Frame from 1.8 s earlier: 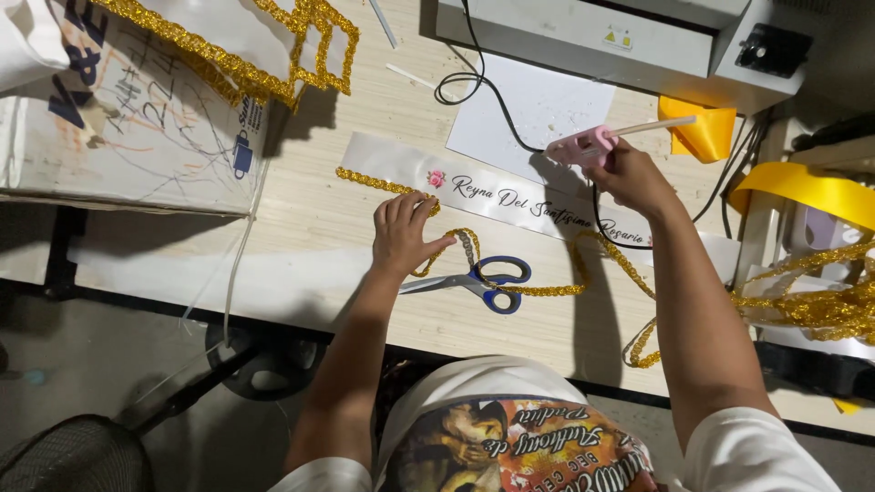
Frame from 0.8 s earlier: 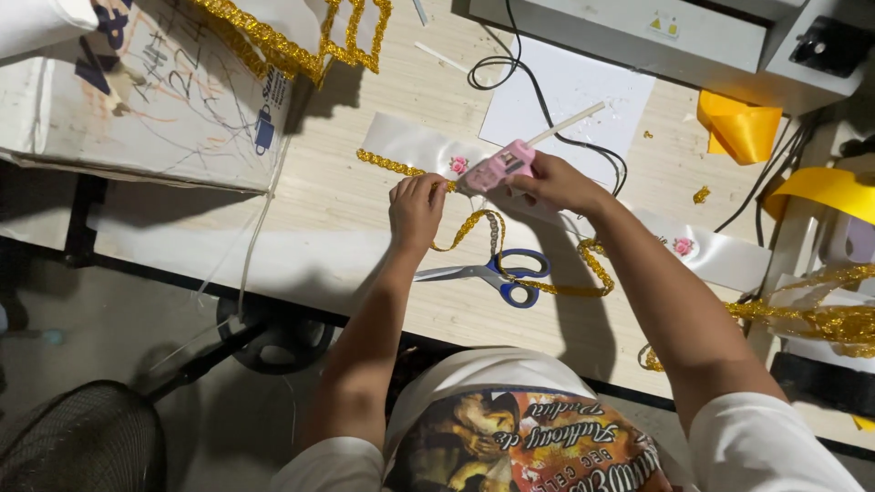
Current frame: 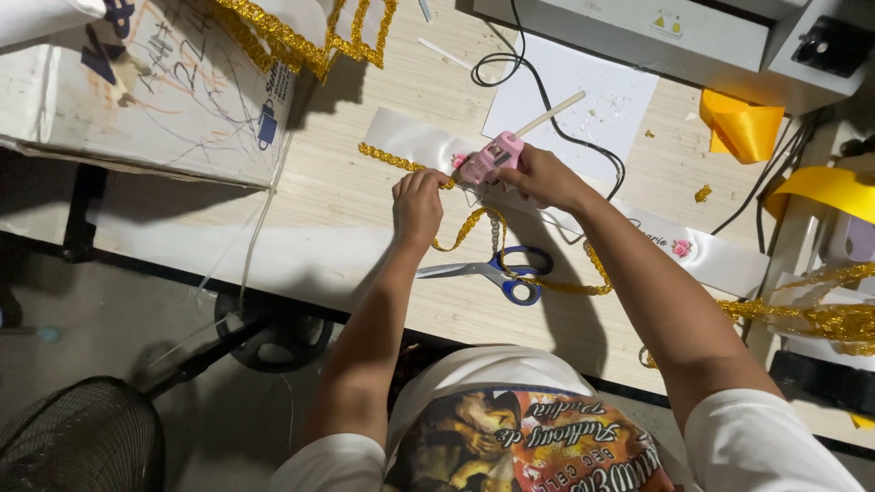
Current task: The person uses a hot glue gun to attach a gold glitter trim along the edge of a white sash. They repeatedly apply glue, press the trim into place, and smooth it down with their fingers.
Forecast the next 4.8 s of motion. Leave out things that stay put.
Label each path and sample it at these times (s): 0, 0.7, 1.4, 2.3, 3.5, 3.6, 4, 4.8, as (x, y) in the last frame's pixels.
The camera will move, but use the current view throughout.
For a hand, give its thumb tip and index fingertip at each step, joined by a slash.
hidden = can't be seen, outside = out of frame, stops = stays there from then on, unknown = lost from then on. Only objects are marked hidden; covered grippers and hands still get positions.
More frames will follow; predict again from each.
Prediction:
pink hot glue gun: (494, 157) (496, 158) (528, 174) (566, 187) (591, 223) (607, 226) (685, 135) (672, 134)
gold glitter trim: (540, 284) (540, 284) (548, 287) stops
right hand: (498, 173)/(507, 174) (501, 171)/(509, 174) (530, 187)/(540, 192) (566, 202)/(572, 206) (591, 242)/(609, 246) (614, 238)/(622, 246) (671, 153)/(674, 147) (590, 243)/(595, 231)

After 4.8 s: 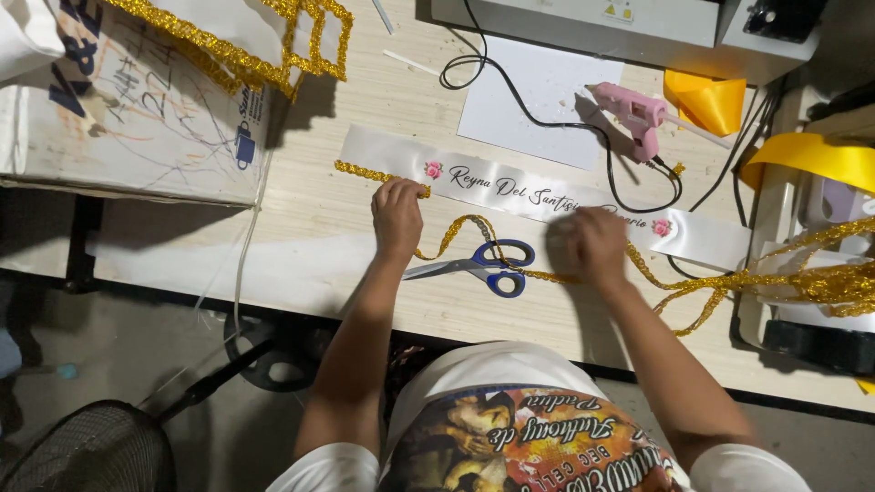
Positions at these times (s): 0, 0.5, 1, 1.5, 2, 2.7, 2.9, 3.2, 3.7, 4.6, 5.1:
gold glitter trim: (539, 275) (556, 281) (568, 282) (544, 274) (507, 228) (525, 229) (529, 229) (538, 220) stops
right hand: (572, 229)/(575, 216) (446, 254)/(447, 244) (455, 286)/(466, 259) (423, 259)/(424, 249) (502, 235)/(505, 246) (533, 232)/(535, 234) (541, 231)/(542, 233) (548, 220)/(548, 222) (541, 220)/(551, 228) stops

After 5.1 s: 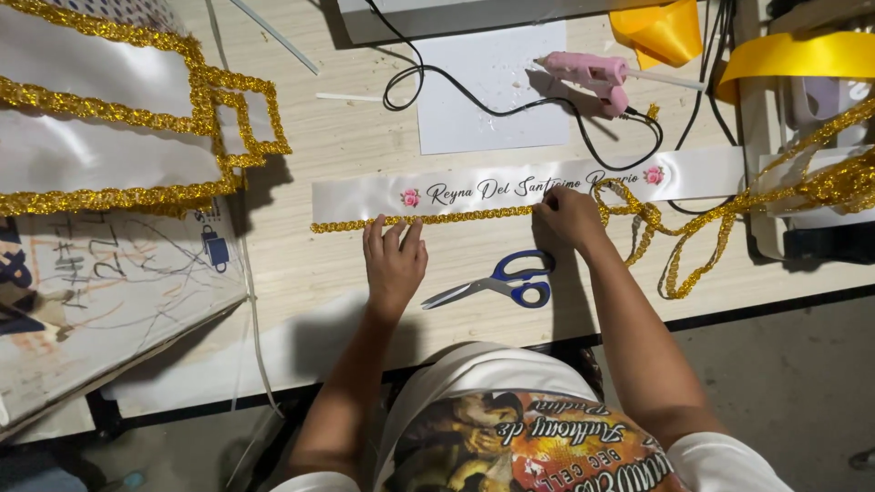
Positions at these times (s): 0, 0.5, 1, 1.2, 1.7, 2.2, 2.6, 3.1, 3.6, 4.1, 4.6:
left hand: (420, 241)/(418, 221) (422, 243)/(420, 222) (423, 244)/(420, 223) (423, 244)/(420, 222) (422, 244)/(419, 221) (429, 246)/(428, 219) (444, 251)/(433, 216) stops
right hand: (535, 209)/(548, 208) (536, 209)/(549, 209) (538, 209)/(550, 208) (538, 208)/(552, 203) (537, 207)/(549, 204) (537, 212)/(531, 200) (546, 220)/(535, 205) (488, 250)/(476, 221) (471, 239)/(459, 212) (476, 239)/(466, 210) (475, 240)/(468, 214)

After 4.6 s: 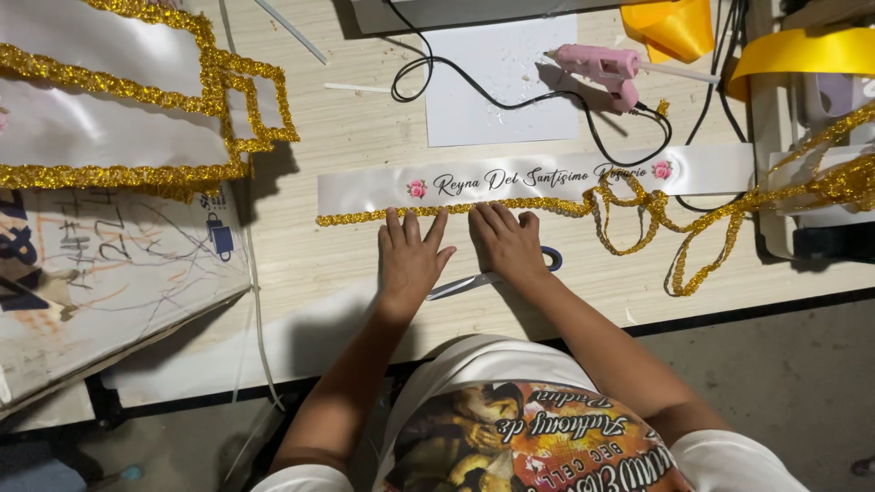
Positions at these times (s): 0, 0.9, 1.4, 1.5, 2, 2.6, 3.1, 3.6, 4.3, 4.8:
right hand: (483, 234)/(476, 208) (522, 233)/(518, 206) (533, 232)/(527, 201) (532, 229)/(525, 201) (535, 228)/(527, 201) (526, 247)/(512, 200) (535, 241)/(530, 200) (536, 231)/(529, 200) (566, 210)/(556, 197) (483, 242)/(474, 219)

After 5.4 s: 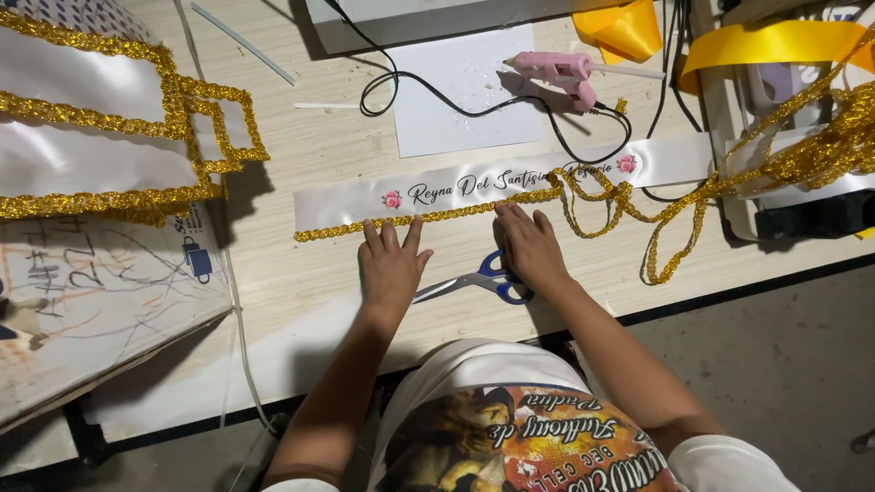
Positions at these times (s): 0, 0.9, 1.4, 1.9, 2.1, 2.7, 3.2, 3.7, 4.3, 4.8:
gold glitter trim: (506, 202) (525, 201) (488, 200) (472, 203) (471, 207) (474, 208) (476, 208) (472, 193) (473, 206) (474, 201)
white sash with script lettering and roses: (509, 182) (523, 179) (486, 181) (474, 184) stops
left hand: (429, 251)/(417, 214) (328, 230)/(313, 224) (296, 219)/(282, 226) (442, 230)/(441, 221) (462, 232)/(464, 204) (455, 230)/(457, 207) (454, 229)/(459, 207) (456, 215)/(455, 203) (447, 222)/(458, 209) (429, 198)/(431, 188)
right hand: (510, 237)/(500, 207) (523, 225)/(515, 201) (524, 205)/(532, 198) (501, 209)/(498, 197) (504, 215)/(503, 203) (672, 188)/(674, 196) (557, 207)/(547, 195) (514, 244)/(514, 237) (508, 243)/(510, 218) (514, 227)/(518, 198)

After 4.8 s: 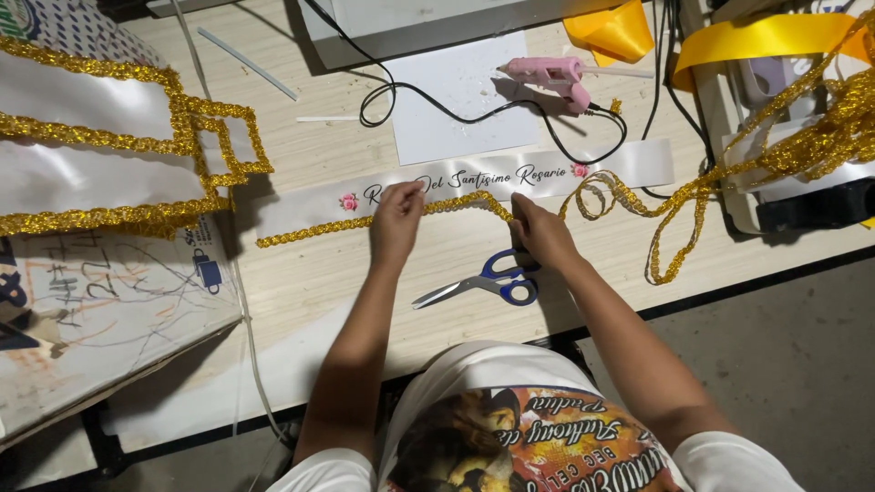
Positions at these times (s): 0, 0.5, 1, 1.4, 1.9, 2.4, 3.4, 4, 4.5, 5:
pink hot glue gun: (551, 75) (551, 75) (551, 75) (551, 75) (551, 75) (551, 75) (558, 57) (586, 60) (529, 140) (534, 151)
gold glitter trim: (472, 198) (470, 194) (456, 200) (450, 205) (452, 212) (464, 209) (470, 201) (466, 201) (460, 194) (462, 194)
left hand: (426, 196)/(427, 187) (464, 224)/(456, 223) (438, 215)/(447, 213) (432, 225)/(435, 220) (433, 229)/(441, 217) (473, 218)/(455, 201) (456, 230)/(479, 210) (476, 224)/(467, 216) (467, 207)/(453, 186) (459, 209)/(464, 189)
right hand: (512, 223)/(516, 193) (508, 233)/(512, 218) (550, 254)/(534, 241) (622, 276)/(626, 273) (556, 207)/(554, 196) (611, 214)/(619, 220) (568, 82)/(581, 74) (587, 87)/(593, 72) (538, 164)/(540, 160) (540, 169)/(536, 163)

